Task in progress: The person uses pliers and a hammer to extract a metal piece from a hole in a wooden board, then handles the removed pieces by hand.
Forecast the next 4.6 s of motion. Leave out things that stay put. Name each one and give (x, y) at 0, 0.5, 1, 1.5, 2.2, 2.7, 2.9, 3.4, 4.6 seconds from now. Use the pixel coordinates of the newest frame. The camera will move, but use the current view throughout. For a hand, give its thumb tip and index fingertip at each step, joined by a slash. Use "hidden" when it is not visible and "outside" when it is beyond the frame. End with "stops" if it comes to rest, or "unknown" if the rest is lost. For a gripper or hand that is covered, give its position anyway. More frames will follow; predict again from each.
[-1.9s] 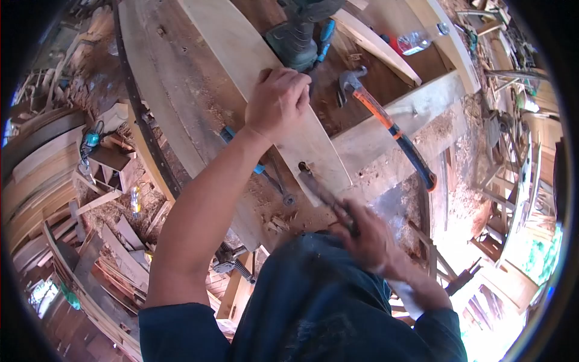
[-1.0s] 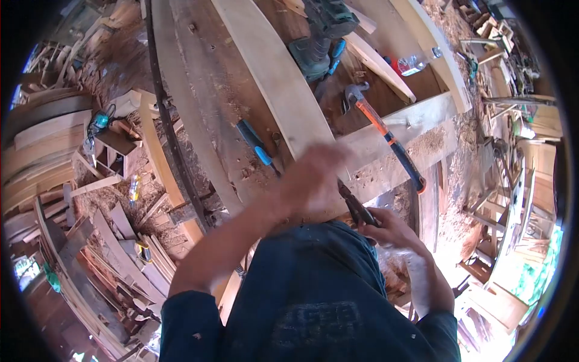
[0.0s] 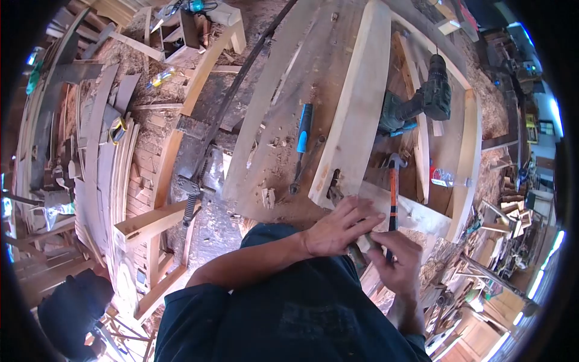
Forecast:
metal pliers with dark green handles: (355, 231) (348, 216) (348, 204) (366, 198) (377, 209) (356, 144) (378, 184) (326, 145) (370, 199)
left hand: (357, 241)/(383, 216) (357, 235)/(376, 210) (359, 222)/(371, 194) (371, 203)/(370, 178) (373, 216)/(381, 194) (372, 165)/(360, 149) (376, 200)/(375, 181) (348, 168)/(347, 149) (355, 146)/(358, 121)
right hand: (371, 249)/(376, 234) (369, 233)/(375, 220) (362, 221)/(368, 205) (336, 198)/(370, 169) (363, 195)/(380, 190) (351, 145)/(362, 138) (375, 166)/(390, 175) (337, 153)/(349, 151) (404, 197)/(392, 191)

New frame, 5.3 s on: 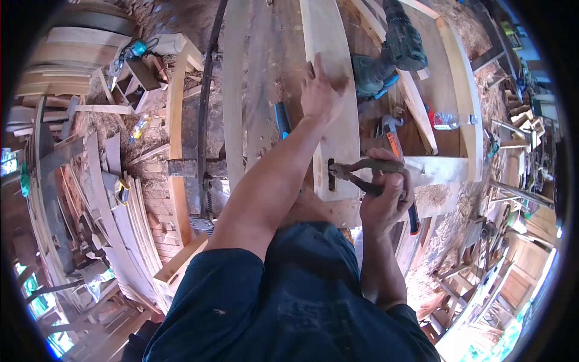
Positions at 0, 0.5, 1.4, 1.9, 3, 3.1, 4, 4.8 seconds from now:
metal pliers with dark green handles: (364, 174) (375, 185) (375, 170) (369, 147) (360, 141) (362, 144) (369, 138) (411, 176)
left hand: (347, 83)/(314, 55) (347, 82)/(316, 55) (347, 81)/(317, 55) (340, 78)/(314, 57) (334, 84)/(313, 65) (334, 82)/(313, 65) (337, 79)/(314, 63) (301, 139)/(299, 131)
right hand: (399, 175)/(381, 174) (426, 195)/(404, 187) (437, 167)/(414, 154) (417, 104)/(397, 111) (341, 87)/(332, 97) (343, 86)/(335, 100) (394, 88)/(381, 100) (462, 157)/(447, 134)

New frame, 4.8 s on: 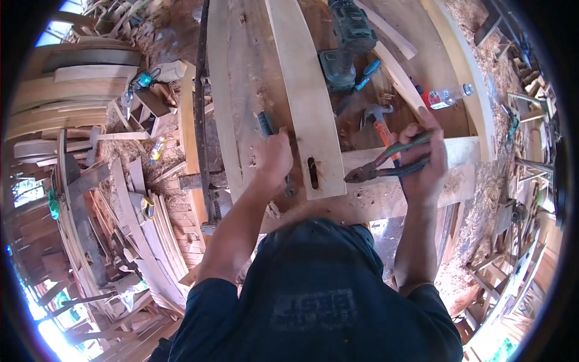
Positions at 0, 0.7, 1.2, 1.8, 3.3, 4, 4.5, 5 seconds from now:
metal pliers with dark green handles: (384, 164) (379, 166) (343, 158) (341, 154) (334, 148) (325, 146) (331, 156) (334, 162)
silver ratchet wrench: (287, 177) (274, 151) (291, 161) (299, 167) (270, 182) (281, 180) stops
left hand: (284, 144)/(282, 136) (270, 135)/(271, 123) (286, 144)/(289, 134) (272, 161)/(285, 146) (235, 150)/(251, 169) (339, 191)/(324, 119) (335, 189)/(332, 126) (328, 184)/(341, 146)
right hand: (443, 132)/(420, 110) (428, 145)/(420, 121) (374, 130)/(357, 106) (344, 121)/(333, 102) (359, 103)/(350, 89) (309, 143)/(308, 116) (315, 151)/(317, 127) (328, 178)/(324, 150)

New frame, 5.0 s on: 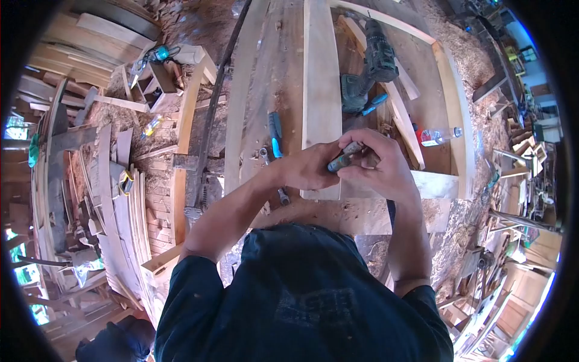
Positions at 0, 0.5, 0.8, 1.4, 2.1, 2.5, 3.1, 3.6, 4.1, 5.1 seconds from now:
metal pliers with dark green handles: (348, 158) (348, 187) (356, 168) (344, 170) (336, 180) (333, 181) (332, 179) (330, 173) (326, 171) (321, 167)
orange and black claw hammer: (391, 206) (391, 206) (391, 206) (391, 206) (391, 206) (391, 206) (391, 206) (383, 169) (434, 200) (460, 208)
left hand: (337, 178)/(353, 149) (328, 191)/(351, 166) (327, 162)/(353, 151) (328, 166)/(349, 158) (360, 201)/(358, 168) (358, 194)/(365, 165) (356, 196)/(359, 170) (356, 179)/(348, 160) (352, 174)/(344, 155) (344, 169)/(337, 153)
right hand: (344, 168)/(346, 144) (356, 180)/(360, 171) (366, 175)/(376, 165) (344, 179)/(362, 174) (341, 205)/(359, 200) (341, 212)/(361, 200) (339, 210)/(358, 195) (379, 188)/(387, 169) (396, 204)/(406, 202) (409, 199)/(413, 210)

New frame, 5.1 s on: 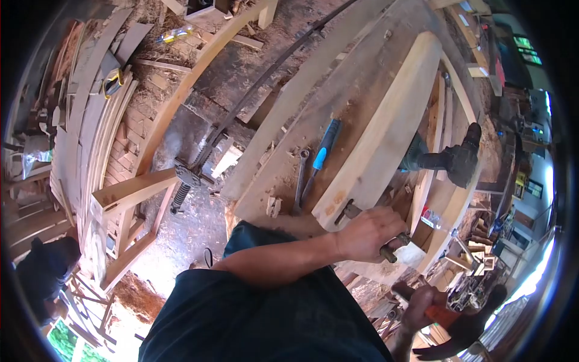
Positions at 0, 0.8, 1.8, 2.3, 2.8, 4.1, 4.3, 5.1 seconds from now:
metal pliers with dark green handles: (375, 229) (367, 187) (329, 184) (316, 199) (326, 219) (337, 223) (340, 226) (348, 228)
orange and black claw hammer: (445, 317) (372, 255) (376, 248) (376, 253) stops
left hand: (392, 245)/(399, 232) (382, 145)/(374, 154) (327, 164)/(324, 142) (291, 208)/(289, 173) (297, 224)/(302, 211) (320, 244)/(318, 234) (328, 243)/(319, 240) (355, 230)/(348, 207)
right hand: (421, 293)/(417, 300) (365, 258)/(368, 264) (369, 256)/(382, 251) (342, 266)/(345, 255) (317, 248)/(310, 248) (333, 243)/(321, 252) (336, 248)/(322, 249) (340, 253)/(331, 253)

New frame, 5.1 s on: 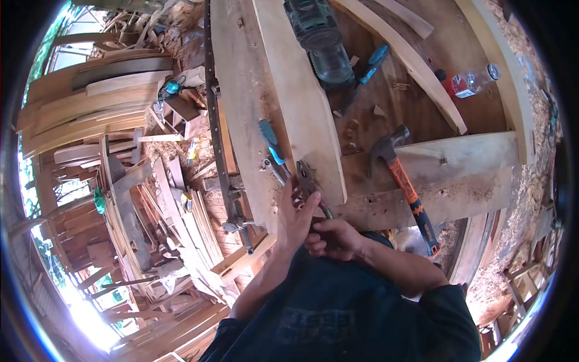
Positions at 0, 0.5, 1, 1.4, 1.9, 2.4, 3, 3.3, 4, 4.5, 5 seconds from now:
metal pliers with dark green handles: (310, 195) (310, 207) (303, 193) (299, 195) (297, 195) (296, 195) (296, 196) (297, 197) (307, 195) (309, 197) (296, 195)
left hand: (316, 193)/(304, 176) (346, 162)/(346, 153) (326, 105)/(336, 98) (325, 110)/(328, 109) (326, 112)/(327, 110) (325, 110)/(327, 109) (324, 105)/(324, 105) (330, 109)/(328, 110) (329, 109)/(329, 108) stops
right hand: (318, 225)/(308, 228) (312, 228)/(303, 229) (294, 229)/(288, 225) (285, 227)/(280, 222) (283, 223)/(279, 218) (279, 227)/(275, 220) (272, 218)/(270, 214) (284, 226)/(274, 213) (294, 221)/(289, 221) (290, 223)/(285, 222) (269, 230)/(267, 201)

